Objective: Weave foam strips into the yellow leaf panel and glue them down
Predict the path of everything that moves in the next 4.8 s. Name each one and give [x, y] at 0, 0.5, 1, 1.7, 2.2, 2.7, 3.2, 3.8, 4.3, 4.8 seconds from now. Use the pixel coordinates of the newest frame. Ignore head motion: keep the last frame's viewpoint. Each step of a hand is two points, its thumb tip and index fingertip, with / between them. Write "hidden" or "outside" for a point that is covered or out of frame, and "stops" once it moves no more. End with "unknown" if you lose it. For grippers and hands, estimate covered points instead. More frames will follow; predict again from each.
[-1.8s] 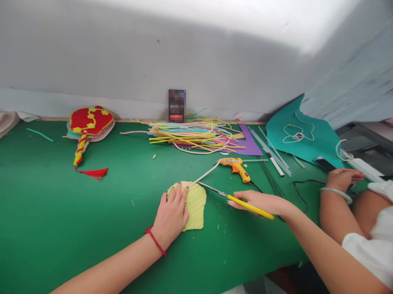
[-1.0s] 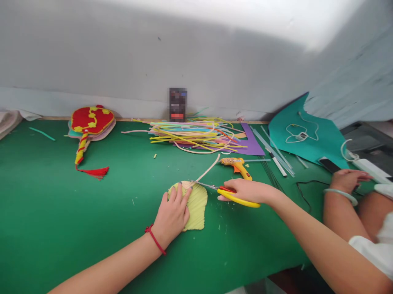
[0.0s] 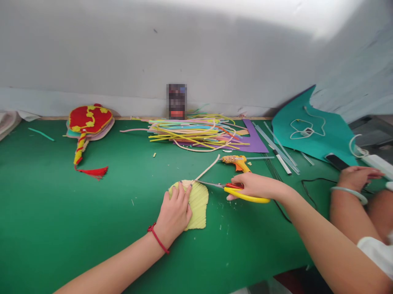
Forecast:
red and yellow handled scissors: [228, 189] [228, 189] [228, 189] [228, 189] [228, 189] [227, 187] [225, 187] [224, 190] [224, 188] [163, 159]
right hand: [227, 200]/[243, 193] [226, 197]/[243, 193] [226, 198]/[242, 193] [227, 197]/[242, 193] [224, 195]/[240, 195] [226, 195]/[239, 193] [221, 195]/[236, 192] [220, 197]/[235, 195] [221, 196]/[237, 192] [172, 161]/[170, 154]

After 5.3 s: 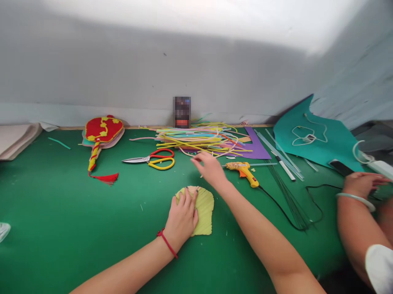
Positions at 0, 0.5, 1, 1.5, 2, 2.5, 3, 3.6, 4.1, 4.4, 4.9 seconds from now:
yellow hot glue gun: [243, 169] [242, 169] [231, 162] [219, 174] [221, 174] [221, 175] [222, 174] [217, 178] stops
short bent pale pink strip: hidden hidden hidden hidden [194, 190] [194, 190] [189, 179] stops
left hand: [195, 209]/[196, 191] [195, 208]/[197, 191] [194, 207]/[196, 192] [189, 197]/[191, 188] [187, 188]/[187, 187] [185, 186]/[185, 188] [183, 184]/[183, 181] [185, 188]/[184, 186] stops
right hand: [193, 160]/[192, 161] [246, 173]/[251, 178] [238, 169]/[236, 168] [219, 184]/[222, 176] [218, 187]/[225, 178] [219, 187]/[226, 178] [221, 186]/[226, 176] [219, 189]/[219, 181] [219, 190]/[218, 182] [220, 190]/[218, 182] [222, 189]/[221, 182]

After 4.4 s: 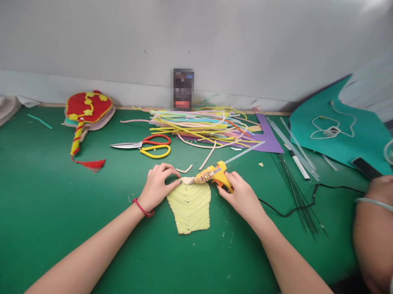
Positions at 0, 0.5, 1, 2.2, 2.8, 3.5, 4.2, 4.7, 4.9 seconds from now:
yellow hot glue gun: [217, 174] [220, 172] [218, 172] [223, 169] [233, 164] [246, 156] [223, 165] [220, 168] [220, 168]
yellow leaf panel: [190, 205] [190, 205] [190, 205] [190, 205] [189, 204] [194, 177] [195, 168] stops
left hand: [180, 181]/[180, 178] [180, 181]/[180, 178] [180, 181]/[180, 179] [180, 181]/[180, 179] [187, 179]/[189, 177] [185, 168]/[185, 167] [189, 175]/[185, 172] stops
right hand: [220, 185]/[219, 176] [223, 185]/[223, 176] [222, 185]/[222, 176] [227, 182]/[226, 174] [231, 176]/[234, 169] [239, 170]/[242, 170] [223, 179]/[225, 175] [222, 182]/[221, 174] [222, 182]/[221, 174]

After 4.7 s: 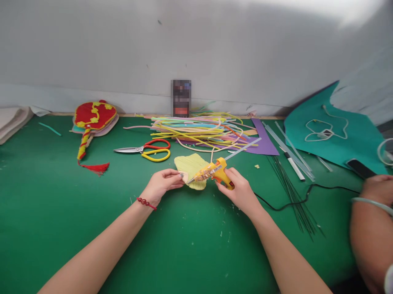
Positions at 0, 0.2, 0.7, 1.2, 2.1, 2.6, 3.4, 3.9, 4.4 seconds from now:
yellow hot glue gun: [217, 170] [217, 170] [217, 170] [220, 169] [220, 167] [221, 166] [247, 154] [244, 159] [244, 160]
yellow leaf panel: [193, 170] [193, 170] [193, 171] [193, 171] [194, 172] [195, 172] [195, 217] [192, 206] [193, 205]
left hand: [186, 176]/[182, 175] [186, 176]/[182, 176] [186, 176]/[182, 176] [188, 177]/[183, 177] [190, 178]/[185, 177] [190, 178]/[186, 178] [180, 202]/[183, 203] [189, 183]/[192, 183] [182, 170]/[183, 168]
right hand: [218, 183]/[218, 176] [218, 183]/[218, 176] [220, 182]/[218, 176] [221, 181]/[219, 175] [222, 179]/[221, 174] [223, 179]/[222, 173] [237, 164]/[243, 167] [239, 168]/[245, 165] [239, 165]/[251, 163]

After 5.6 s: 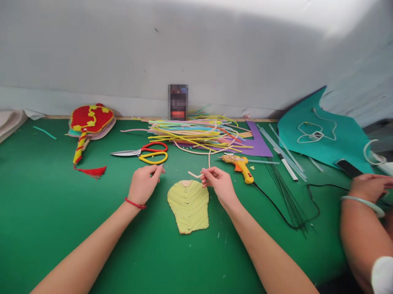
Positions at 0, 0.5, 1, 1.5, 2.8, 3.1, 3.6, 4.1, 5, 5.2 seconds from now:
short bent pale pink strip: [196, 176] [193, 178] [193, 183] [191, 183] [187, 184] stops
left hand: [164, 169]/[166, 171] [194, 177]/[195, 182] [194, 183]/[193, 190] [186, 177]/[185, 179] [179, 180]/[179, 181] [179, 181]/[178, 183] [179, 180]/[178, 183] [179, 180]/[179, 182] [197, 210]/[191, 188] [198, 210]/[191, 187]
right hand: [202, 170]/[202, 174] [200, 174]/[199, 176] [197, 178]/[197, 181] [197, 177]/[197, 177] [194, 180]/[194, 180] stops

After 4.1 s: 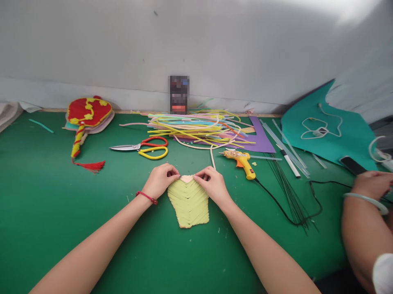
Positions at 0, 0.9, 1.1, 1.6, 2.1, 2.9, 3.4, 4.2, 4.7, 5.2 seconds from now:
left hand: [180, 175]/[179, 177] [198, 206]/[192, 184] [199, 206]/[191, 183] [198, 204]/[192, 182] [196, 202]/[192, 183] [188, 195]/[191, 181] [193, 203]/[191, 184] [189, 186]/[187, 188] [179, 180]/[175, 187] [149, 157]/[146, 162]
right hand: [195, 177]/[195, 178] [196, 175]/[195, 176] [196, 175]/[195, 177] [196, 176]/[196, 175] [198, 174]/[196, 176] [199, 174]/[197, 176] [205, 165]/[201, 172] [198, 176]/[192, 188] [203, 169]/[196, 175] [214, 170]/[213, 173]

